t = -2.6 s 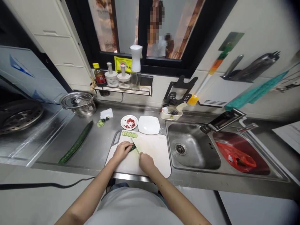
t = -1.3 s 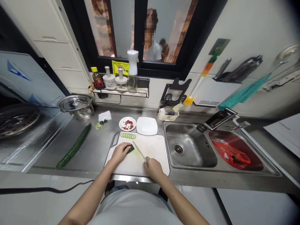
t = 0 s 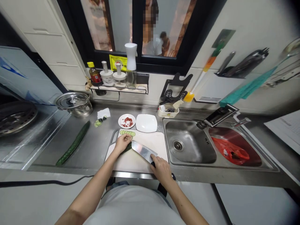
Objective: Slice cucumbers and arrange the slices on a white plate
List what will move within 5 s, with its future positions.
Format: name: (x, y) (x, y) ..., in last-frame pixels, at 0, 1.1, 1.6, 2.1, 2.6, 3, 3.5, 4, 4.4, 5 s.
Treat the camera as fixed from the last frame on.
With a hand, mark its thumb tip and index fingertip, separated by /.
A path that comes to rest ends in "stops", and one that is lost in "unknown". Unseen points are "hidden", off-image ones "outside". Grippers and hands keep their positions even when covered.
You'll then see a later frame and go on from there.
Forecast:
kitchen knife: (147, 154) (151, 153) (150, 153) (151, 150) (140, 148) (137, 148) (137, 148) (139, 153) (138, 151) (138, 150)
round cucumber slice: (131, 138) (135, 134) stops
left hand: (132, 138)/(131, 137) (134, 136)/(134, 133) (133, 135)/(134, 133) (131, 135)/(132, 134) (130, 144)/(131, 143) stops
right hand: (153, 164)/(151, 155) (157, 165)/(155, 157) (157, 164)/(155, 157) (156, 159)/(155, 159) (145, 155)/(145, 156) (144, 155)/(143, 156) (144, 157)/(143, 157) (146, 161)/(144, 161) (145, 159)/(143, 159) (144, 158)/(143, 158)

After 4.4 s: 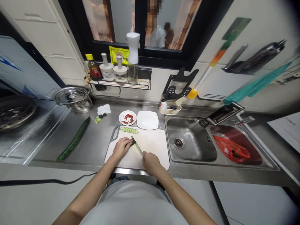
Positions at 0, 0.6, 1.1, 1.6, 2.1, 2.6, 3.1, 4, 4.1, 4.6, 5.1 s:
kitchen knife: (139, 149) (139, 147) (137, 146) (136, 144) (136, 145) (137, 145) (136, 144) (137, 146) (138, 148) (135, 144) (139, 150)
right hand: (146, 157)/(144, 156) (145, 156)/(144, 155) (143, 153)/(141, 153) (143, 152)/(141, 152) (142, 152)/(141, 152) (143, 153)/(141, 152) (142, 151)/(140, 152) (143, 154)/(141, 154) (144, 156)/(142, 155) (142, 152)/(139, 151) (146, 159)/(144, 158)

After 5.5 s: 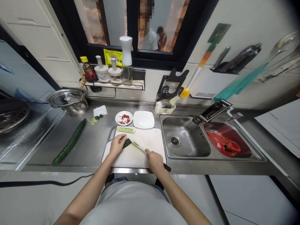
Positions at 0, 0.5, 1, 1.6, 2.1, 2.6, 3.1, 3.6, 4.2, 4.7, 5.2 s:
kitchen knife: (142, 149) (145, 147) (145, 149) (146, 150) (145, 150) (150, 140) (148, 142) (148, 141) (149, 141) (150, 141) (151, 143)
short cut cucumber piece: (126, 144) (126, 144) (127, 144) (127, 144) (127, 144) (124, 144) (123, 144) (105, 132) (106, 133) (104, 139) (104, 139)
round cucumber slice: hidden (137, 142) (134, 136) (134, 132) stops
left hand: (126, 137)/(127, 136) (136, 143)/(136, 138) (133, 135)/(133, 135) (132, 130)/(133, 130) (132, 129)/(133, 131) (123, 146)/(122, 139) (120, 149)/(122, 142) (106, 137)/(103, 132) (107, 136)/(102, 132) (133, 132)/(133, 130) (132, 133)/(132, 132)
right hand: (149, 154)/(147, 152) (153, 152)/(150, 144) (155, 154)/(152, 147) (157, 157)/(154, 150) (156, 157)/(153, 148) (154, 149)/(152, 150) (152, 149)/(149, 152) (151, 149)/(149, 152) (152, 149)/(150, 152) (153, 150)/(152, 152) (154, 151)/(153, 155)

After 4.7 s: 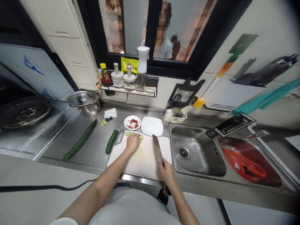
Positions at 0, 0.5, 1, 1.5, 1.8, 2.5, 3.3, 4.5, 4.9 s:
kitchen knife: (157, 151) (158, 152) (144, 158) (141, 159) (141, 158) (139, 155) (140, 156) (141, 156) (149, 158)
round cucumber slice: (141, 137) (141, 139) (132, 147) stops
left hand: (140, 138)/(140, 136) (139, 139)/(139, 138) (130, 146)/(131, 144) (129, 144)/(130, 143) (129, 144)/(130, 143) (128, 144)/(130, 143) (128, 144)/(130, 143) (128, 144)/(130, 144) (131, 146)/(131, 145)
right hand: (160, 160)/(158, 163) (161, 162)/(159, 165) (151, 168)/(150, 168) (149, 168)/(148, 168) (149, 168)/(147, 167) (147, 163)/(145, 163) (148, 166)/(145, 164) (150, 164)/(149, 164) (155, 167)/(154, 169)

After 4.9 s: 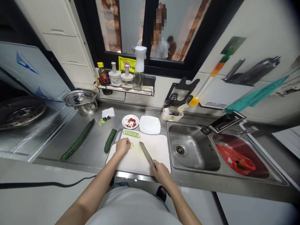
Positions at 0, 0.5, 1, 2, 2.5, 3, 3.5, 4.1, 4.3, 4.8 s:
kitchen knife: (148, 155) (148, 154) (149, 154) (152, 155) (152, 155) (144, 156) (142, 155) stops
round cucumber slice: (138, 136) (138, 136) (138, 136) (139, 135) (137, 141) (134, 146) stops
round cucumber slice: (131, 146) (132, 145) (126, 139) stops
left hand: (129, 144)/(129, 144) (130, 145)/(129, 144) (125, 138)/(124, 138) (139, 136)/(137, 135) (136, 138)/(138, 138) (133, 142)/(134, 142) stops
right hand: (153, 164)/(152, 165) (153, 163)/(153, 166) (154, 163)/(154, 165) (157, 164)/(156, 166) (158, 164)/(157, 166) (152, 166)/(150, 167) (149, 165)/(148, 165) (149, 163)/(147, 162) stops

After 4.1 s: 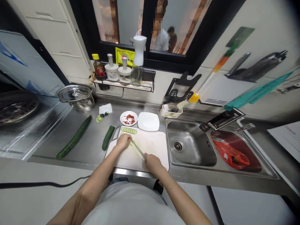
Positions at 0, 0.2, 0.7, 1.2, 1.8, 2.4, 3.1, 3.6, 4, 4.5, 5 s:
kitchen knife: (139, 151) (139, 150) (139, 151) (139, 151) (138, 150) (141, 151) (144, 152) (144, 153) (144, 153) (145, 151) (148, 151)
round cucumber slice: (132, 143) (131, 143) (132, 143) (132, 143) (132, 143) (132, 143) (123, 136) (122, 135) (122, 135) hidden hidden
left hand: (129, 139)/(131, 140) (130, 139)/(131, 140) (129, 139)/(131, 140) (129, 139)/(131, 140) (129, 141)/(131, 140) (129, 141)/(132, 141) (121, 137)/(121, 137) (119, 136)/(120, 137) (119, 136)/(121, 136) (127, 134)/(128, 131) (135, 132)/(135, 130)
right hand: (147, 160)/(145, 158) (147, 159)/(145, 158) (148, 161)/(145, 159) (147, 161)/(145, 158) (148, 160)/(145, 158) (151, 160)/(149, 159) (152, 161)/(151, 162) (152, 162)/(151, 163) (152, 162)/(151, 163) (153, 161)/(151, 162) (156, 160)/(154, 162)

